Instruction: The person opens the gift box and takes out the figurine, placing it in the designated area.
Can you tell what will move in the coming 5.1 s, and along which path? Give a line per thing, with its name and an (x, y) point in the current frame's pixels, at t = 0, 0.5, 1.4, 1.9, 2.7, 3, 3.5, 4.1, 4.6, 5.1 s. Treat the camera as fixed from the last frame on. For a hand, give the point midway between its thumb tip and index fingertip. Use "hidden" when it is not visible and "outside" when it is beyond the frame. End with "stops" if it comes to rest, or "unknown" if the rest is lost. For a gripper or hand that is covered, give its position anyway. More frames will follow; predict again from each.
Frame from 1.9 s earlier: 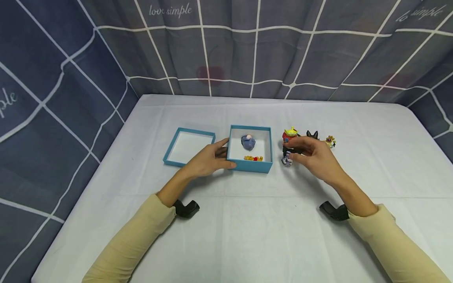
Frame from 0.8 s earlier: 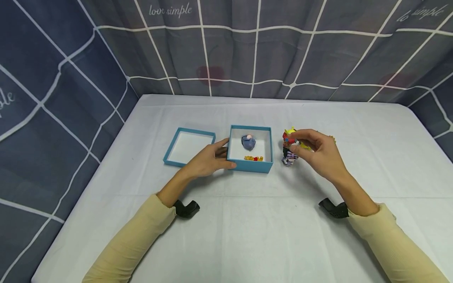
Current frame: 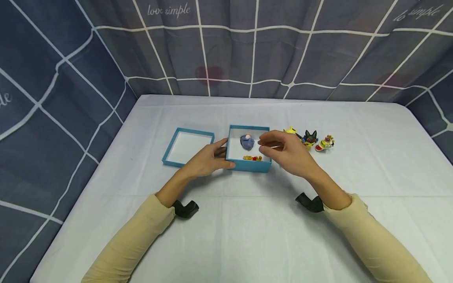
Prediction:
yellow and red Winnie the Pooh figurine: (253, 158) hidden hidden hidden hidden hidden hidden hidden hidden (243, 158)
right hand: (258, 146) (240, 150) (239, 145) (237, 145) (237, 144) (240, 144) (241, 146) (236, 152) stops

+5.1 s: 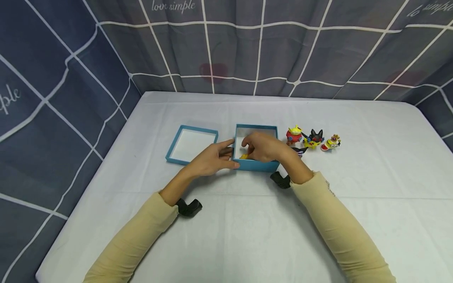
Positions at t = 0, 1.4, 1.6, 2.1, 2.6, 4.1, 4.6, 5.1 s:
yellow and red Winnie the Pooh figurine: (247, 156) (246, 144) (248, 142) (258, 138) (280, 146) (319, 155) (317, 157) (316, 158)
right hand: (243, 153) (240, 144) (241, 144) (250, 142) (273, 150) (315, 156) (312, 159) (311, 160)

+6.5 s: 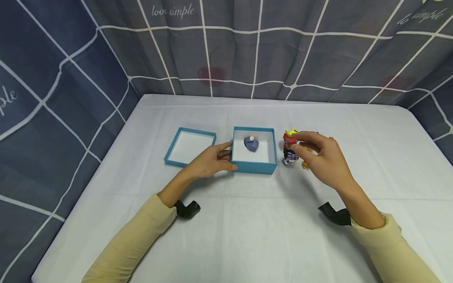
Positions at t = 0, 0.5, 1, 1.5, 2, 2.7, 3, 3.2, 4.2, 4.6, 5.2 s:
blue Eeyore figurine: (251, 144) (251, 144) (251, 144) (249, 142) (246, 149) (240, 149) (240, 147) (240, 148) (243, 143) stops
right hand: (292, 143) (257, 143) (247, 141) (246, 140) (245, 137) (239, 144) (239, 145) (238, 146) (238, 142) stops

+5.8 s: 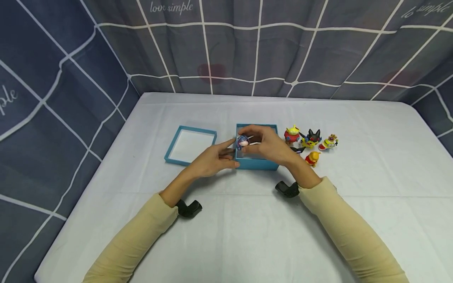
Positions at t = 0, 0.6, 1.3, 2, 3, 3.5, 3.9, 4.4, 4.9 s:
blue Eeyore figurine: (242, 142) (250, 137) (275, 137) (305, 145) (330, 157) (330, 161) stops
right hand: (238, 142) (246, 137) (272, 136) (304, 144) (331, 156) (330, 161) (330, 164) stops

